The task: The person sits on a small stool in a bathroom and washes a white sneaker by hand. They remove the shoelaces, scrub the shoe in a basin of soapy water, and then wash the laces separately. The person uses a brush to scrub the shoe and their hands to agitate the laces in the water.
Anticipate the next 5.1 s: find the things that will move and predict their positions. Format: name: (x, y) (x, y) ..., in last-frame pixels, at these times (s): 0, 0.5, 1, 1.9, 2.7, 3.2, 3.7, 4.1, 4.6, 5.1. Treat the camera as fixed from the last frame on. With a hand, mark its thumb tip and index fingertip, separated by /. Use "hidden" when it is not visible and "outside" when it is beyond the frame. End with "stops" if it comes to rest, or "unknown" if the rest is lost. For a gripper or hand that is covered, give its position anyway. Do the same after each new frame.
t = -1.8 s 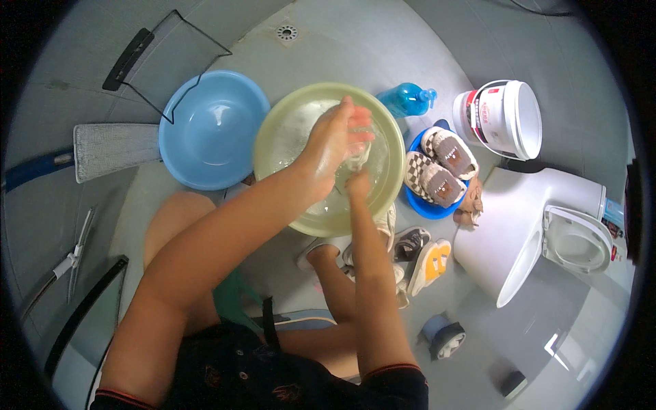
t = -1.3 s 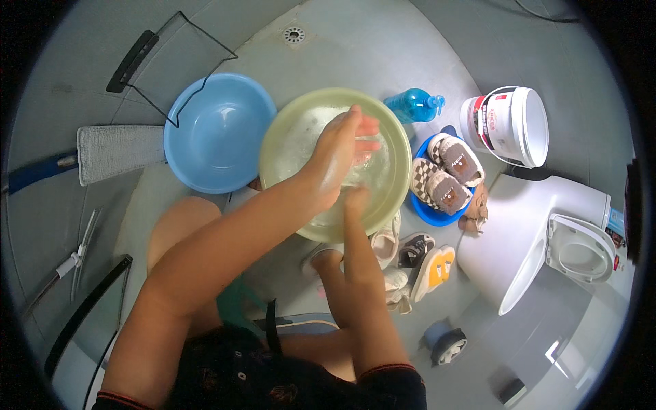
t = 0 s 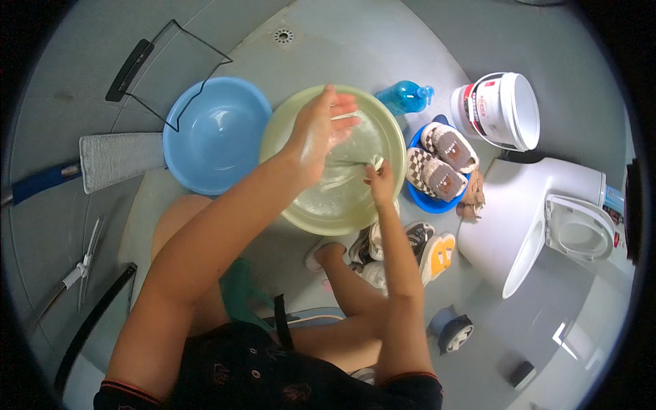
white shoelaces: (369, 164) (444, 159) (403, 183) (353, 182) (394, 164) hidden hidden hidden (351, 191) (357, 184)
left hand: (335, 88)/(357, 102) (401, 165)/(402, 155) (352, 140)/(348, 132) (362, 152)/(352, 127) (391, 119)/(415, 135) (381, 139)/(392, 155) (349, 141)/(347, 141) (328, 182)/(326, 183) (323, 165)/(325, 167) (346, 159)/(366, 162)
right hand: (367, 170)/(371, 165) (446, 163)/(450, 149) (418, 168)/(415, 163) (355, 179)/(359, 173) (395, 165)/(406, 144) (384, 155)/(380, 145) (387, 166)/(380, 172) (340, 190)/(342, 187) (344, 184)/(342, 179) (363, 182)/(368, 168)

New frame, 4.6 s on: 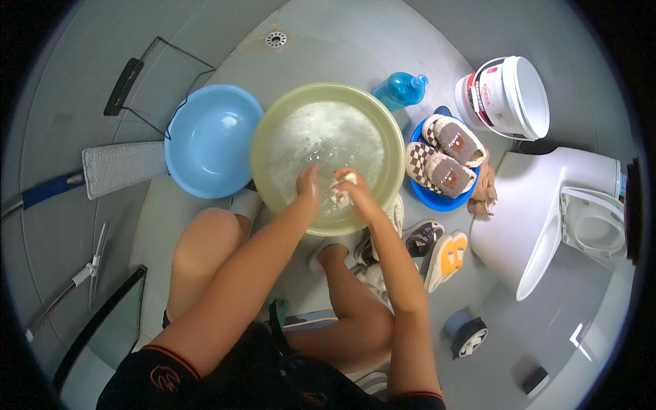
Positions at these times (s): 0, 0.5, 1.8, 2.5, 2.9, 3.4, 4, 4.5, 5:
white shoelaces: (343, 190) (349, 180) hidden (336, 196) (336, 208) (341, 182) hidden hidden (345, 160)
left hand: (317, 165)/(320, 166) (333, 157)/(354, 158) (298, 186)/(302, 184) (306, 163)/(325, 179) (297, 173)/(305, 176) (326, 159)/(345, 158) (317, 152)/(323, 152) (312, 185)/(316, 186) (312, 190)/(317, 190)
right hand: (335, 183)/(333, 178) (345, 179)/(353, 164) (337, 199)/(341, 195) (327, 183)/(328, 181) (339, 185)/(338, 186) (347, 152)/(336, 162) (328, 162)/(321, 160) (366, 135)/(354, 157) (349, 129)/(341, 138)

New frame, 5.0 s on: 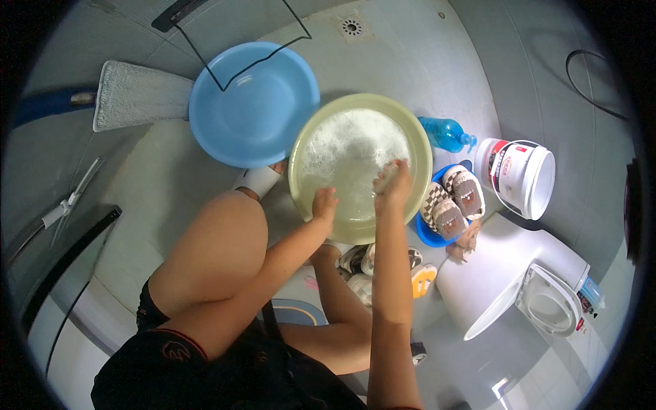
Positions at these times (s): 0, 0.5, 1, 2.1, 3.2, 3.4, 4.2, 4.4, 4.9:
white shoelaces: (383, 180) (223, 108) stops
grey shoelaces: hidden hidden hidden (401, 207) (320, 201) (322, 198) (327, 200) (325, 198) (319, 197)
left hand: (330, 189)/(333, 190) (328, 189)/(330, 189) (324, 187)/(328, 188) (346, 190)/(347, 192) (320, 199)/(328, 203) (320, 197)/(327, 200) (326, 199)/(330, 201) (324, 198)/(329, 200) (318, 197)/(325, 199)
right hand: (402, 158)/(390, 161) (347, 155)/(353, 146) (339, 184)/(338, 178) (419, 215)/(407, 217) (325, 161)/(333, 148) (335, 176)/(337, 166) (398, 196)/(400, 184) (384, 177)/(392, 162) (328, 167)/(326, 164)

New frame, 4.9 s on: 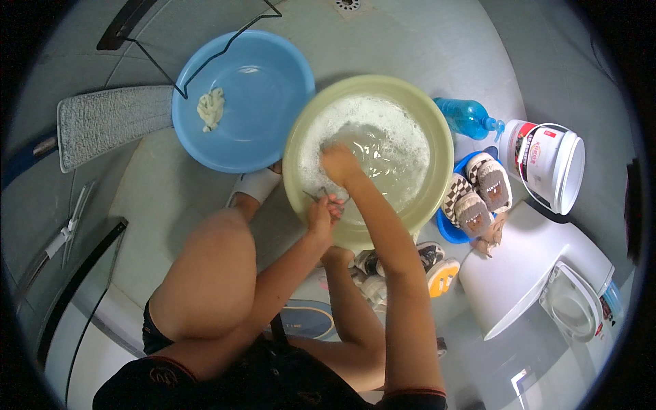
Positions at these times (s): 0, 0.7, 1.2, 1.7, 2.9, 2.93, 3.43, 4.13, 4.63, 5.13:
grey shoelaces: (326, 196) (467, 213) (397, 210) (444, 201) (445, 222) (439, 220) (430, 188) (449, 200) (448, 226) (448, 203)
left hand: (325, 196)/(333, 197) (348, 188)/(361, 192) (379, 172)/(411, 184) (465, 183)/(463, 196) (461, 150)/(485, 196) (463, 151)/(487, 198) (452, 158)/(466, 161) (444, 153)/(472, 181) (469, 155)/(484, 196) (478, 171)/(481, 181)
right hand: (334, 160)/(333, 157) (508, 264)/(511, 248) (414, 262)/(417, 253) (421, 208)/(451, 181) (461, 252)/(472, 235) (455, 251)/(465, 231) (473, 229)/(492, 205) (473, 188)/(478, 191) (479, 210)/(465, 204) (488, 226)/(513, 202)

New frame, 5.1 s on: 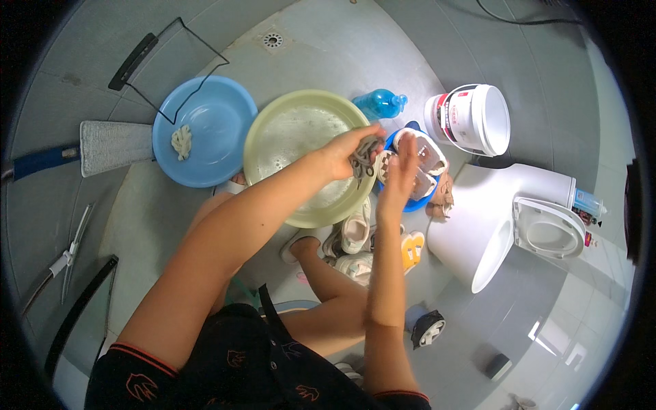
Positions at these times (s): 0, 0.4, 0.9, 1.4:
grey shoelaces: (364, 156) (355, 143) (344, 134) (346, 136)
left hand: (377, 126)/(384, 134) (353, 110)/(370, 123) (336, 108)/(354, 115) (340, 108)/(357, 114)
right hand: (392, 155)/(409, 137) (374, 164)/(375, 158) (408, 122)/(396, 122) (407, 98)/(394, 106)

